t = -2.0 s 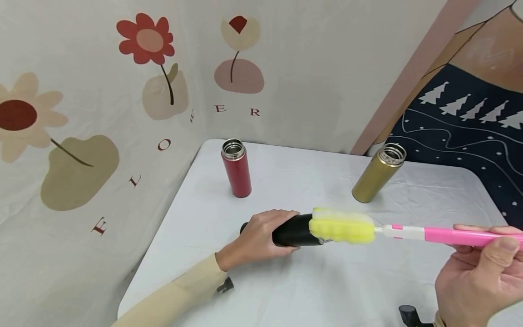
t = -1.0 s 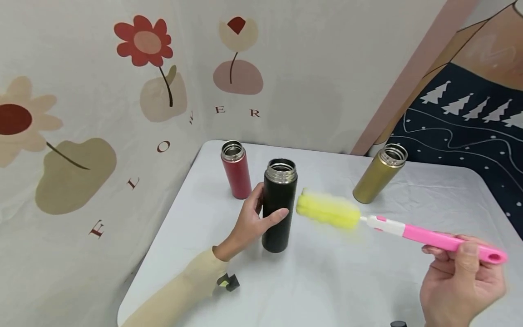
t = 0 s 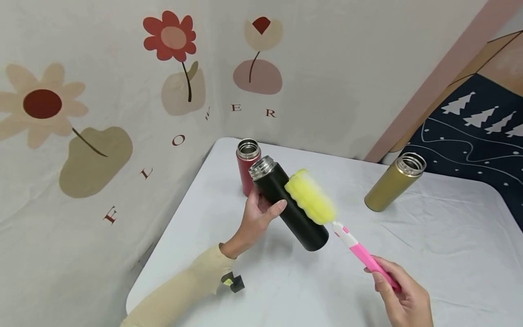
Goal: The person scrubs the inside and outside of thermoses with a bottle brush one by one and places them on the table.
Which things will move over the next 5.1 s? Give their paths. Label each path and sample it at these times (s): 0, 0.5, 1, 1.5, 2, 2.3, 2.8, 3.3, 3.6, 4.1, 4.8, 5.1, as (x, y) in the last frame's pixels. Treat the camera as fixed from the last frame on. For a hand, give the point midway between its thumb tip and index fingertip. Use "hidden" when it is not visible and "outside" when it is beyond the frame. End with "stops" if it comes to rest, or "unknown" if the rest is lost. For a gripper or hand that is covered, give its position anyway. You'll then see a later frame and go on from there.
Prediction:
black thermos: (289, 203) (297, 220) (278, 200) (260, 188) (275, 203) (283, 208) (272, 201) (256, 189) (263, 194) (280, 211) (276, 205) (259, 194)
yellow sponge bottle brush with pink handle: (343, 233) (322, 223) (326, 235) (343, 252) (323, 230) (317, 214) (312, 239) (326, 258) (321, 252) (310, 226) (311, 233) (315, 249)
left hand: (274, 190) (283, 198) (265, 182) (245, 166) (257, 173) (269, 180) (257, 173) (238, 161) (243, 162) (263, 179) (258, 174) (239, 163)
right hand: (368, 268) (342, 259) (344, 270) (363, 284) (337, 271) (326, 262) (321, 282) (339, 297) (333, 292) (320, 271) (320, 278) (327, 288)

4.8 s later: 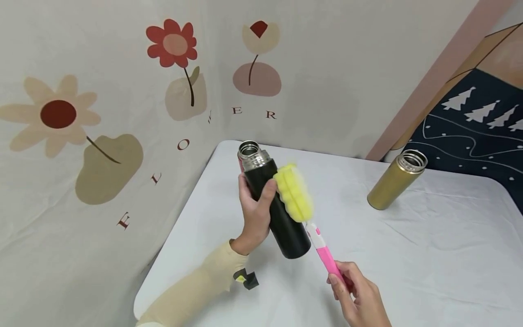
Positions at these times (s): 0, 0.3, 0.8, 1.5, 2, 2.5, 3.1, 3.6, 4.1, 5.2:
black thermos: (277, 204) (261, 193) (268, 200) (280, 206) (257, 191) (258, 192) (285, 211) (287, 213) (264, 192) (283, 212)
yellow sponge bottle brush with pink handle: (313, 232) (317, 247) (322, 246) (307, 217) (316, 244) (324, 252) (320, 224) (314, 217) (314, 252) (312, 219)
left hand: (259, 174) (240, 164) (246, 167) (262, 173) (236, 161) (235, 162) (264, 179) (269, 177) (251, 162) (270, 180)
right hand: (323, 276) (331, 286) (334, 285) (317, 263) (329, 283) (338, 291) (326, 268) (319, 265) (325, 294) (320, 264)

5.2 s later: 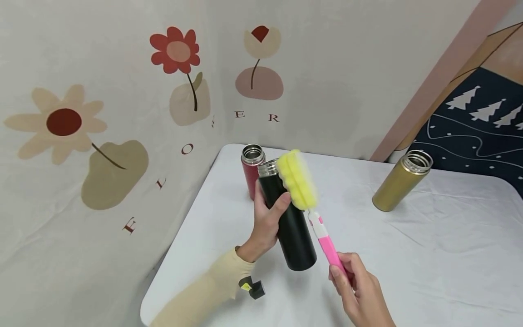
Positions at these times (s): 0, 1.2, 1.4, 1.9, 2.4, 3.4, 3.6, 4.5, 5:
black thermos: (288, 215) (256, 186) (265, 193) (290, 213) (288, 214) (264, 196) (277, 205) (285, 218) (259, 195)
yellow sponge bottle brush with pink handle: (316, 222) (324, 251) (322, 246) (320, 226) (311, 221) (325, 255) (323, 242) (313, 221) (314, 249)
left hand: (274, 183) (238, 157) (246, 161) (273, 178) (270, 177) (242, 162) (251, 169) (269, 182) (235, 161)
right hand: (326, 267) (336, 293) (334, 289) (328, 272) (319, 268) (337, 298) (332, 289) (322, 267) (327, 290)

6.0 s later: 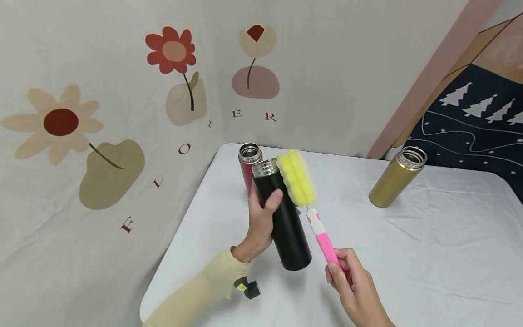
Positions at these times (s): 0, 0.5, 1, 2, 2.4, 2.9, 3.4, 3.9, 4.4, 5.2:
black thermos: (282, 214) (273, 206) (253, 188) (242, 179) (241, 180) (237, 179) (238, 181) (242, 183) (249, 190) (249, 187)
yellow sponge bottle brush with pink handle: (314, 219) (306, 216) (309, 240) (330, 255) (344, 258) (338, 249) (327, 256) (343, 266) (339, 251) (326, 269)
left hand: (269, 182) (258, 176) (230, 158) (221, 152) (221, 155) (215, 155) (214, 159) (219, 160) (228, 165) (229, 167)
right hand: (322, 263) (317, 261) (322, 282) (354, 287) (370, 290) (360, 284) (350, 290) (368, 297) (361, 286) (352, 301)

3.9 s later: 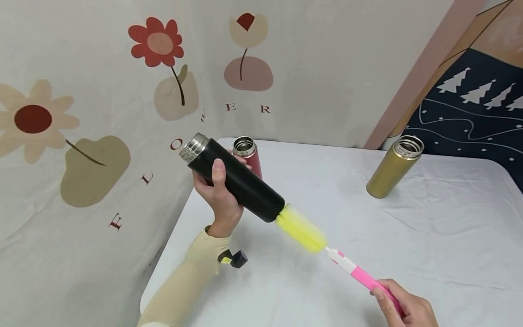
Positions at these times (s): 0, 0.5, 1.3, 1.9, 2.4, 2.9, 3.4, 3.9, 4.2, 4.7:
black thermos: (234, 179) (241, 186) (241, 183) (240, 184) (255, 192) (282, 184) (309, 170) (342, 161) (352, 161) (354, 161)
yellow sponge bottle brush with pink handle: (340, 260) (336, 245) (323, 264) (345, 261) (355, 244) (396, 235) (415, 240) (425, 270) (430, 269) (423, 269)
left hand: (209, 156) (218, 161) (220, 163) (220, 164) (245, 170) (279, 167) (308, 155) (342, 147) (354, 147) (354, 150)
right hand: (365, 290) (358, 280) (349, 295) (374, 293) (380, 280) (431, 271) (460, 267) (484, 272) (484, 276) (471, 275)

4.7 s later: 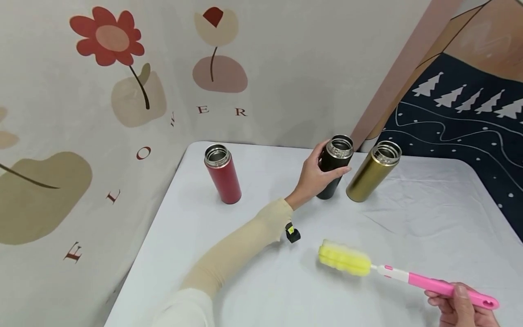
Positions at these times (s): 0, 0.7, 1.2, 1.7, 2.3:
left hand: (334, 155) (319, 168) (274, 186) (226, 195) (218, 172)
right hand: (448, 281) (446, 287) (439, 283) (436, 284) (434, 281)

